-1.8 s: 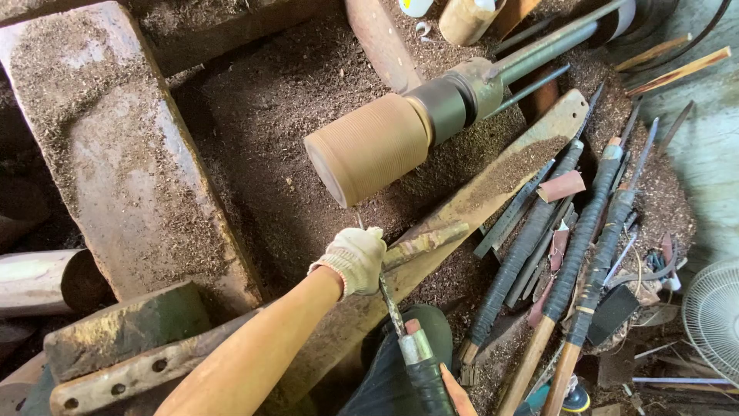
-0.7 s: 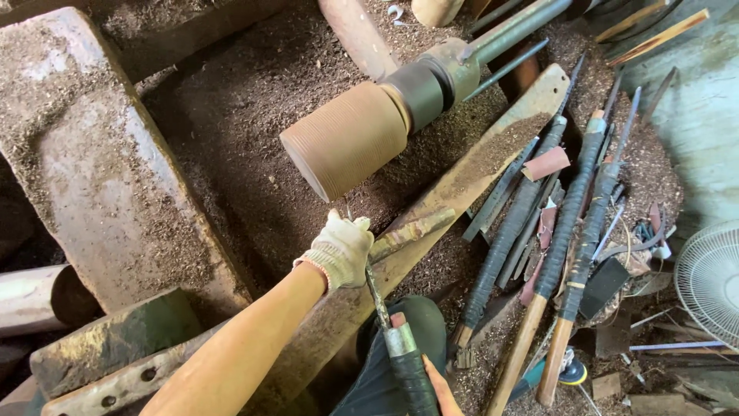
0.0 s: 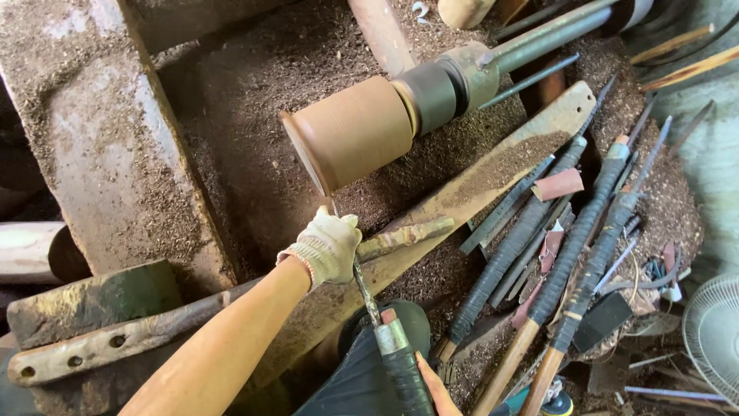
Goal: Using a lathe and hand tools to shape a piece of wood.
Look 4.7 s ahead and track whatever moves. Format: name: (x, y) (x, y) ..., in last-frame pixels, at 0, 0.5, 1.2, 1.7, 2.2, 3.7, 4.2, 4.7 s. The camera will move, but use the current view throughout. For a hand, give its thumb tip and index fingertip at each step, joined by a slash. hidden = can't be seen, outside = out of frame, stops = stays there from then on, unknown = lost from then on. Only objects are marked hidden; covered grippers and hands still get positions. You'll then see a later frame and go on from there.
left hand: (342, 266)/(342, 251) (342, 269)/(343, 249) (344, 270)/(343, 255) (342, 271)/(342, 255) (342, 269)/(340, 250) (340, 278)/(336, 256) (335, 272)/(337, 246) (334, 279)/(334, 254)
right hand: (425, 360)/(412, 354) (408, 383)/(410, 350) (413, 360)/(398, 356) (416, 350)/(403, 357) (423, 356)/(408, 357) (423, 362)/(411, 346) (417, 366)/(406, 355) (416, 371)/(402, 364)

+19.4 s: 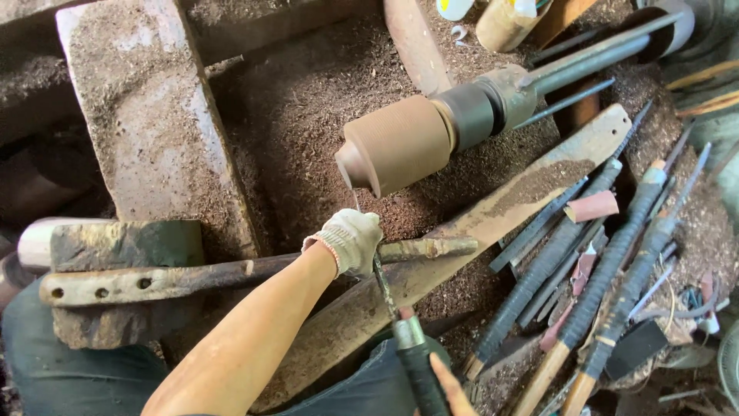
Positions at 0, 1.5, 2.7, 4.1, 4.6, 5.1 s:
turning chisel with black-wrapped handle: (400, 324) (387, 326) (379, 325) (390, 331) (398, 323) (394, 319)
right hand: (428, 402)/(437, 353) (387, 404)/(402, 332) (376, 405)/(399, 335) (391, 408)/(403, 350) (409, 401)/(409, 341) (397, 402)/(404, 333)

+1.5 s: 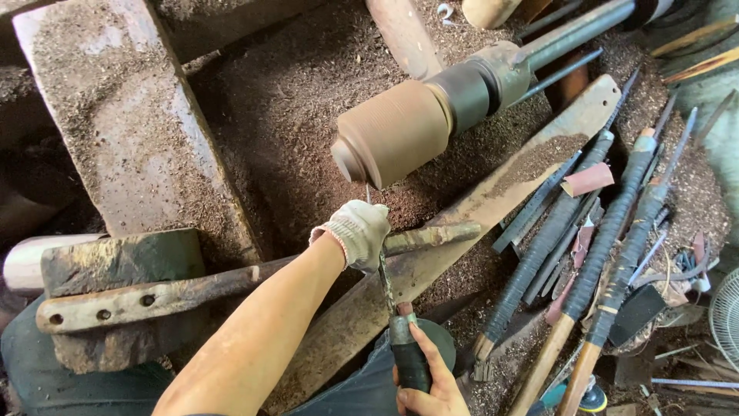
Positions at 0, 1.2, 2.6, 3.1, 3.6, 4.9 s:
left hand: (362, 255)/(361, 242) (360, 263)/(358, 242) (366, 265)/(365, 246) (367, 272)/(363, 245) stops
right hand: (403, 397)/(411, 325) (394, 400)/(409, 328) (407, 400)/(413, 342) (424, 392)/(419, 333) (414, 395)/(414, 326) (423, 384)/(421, 329)

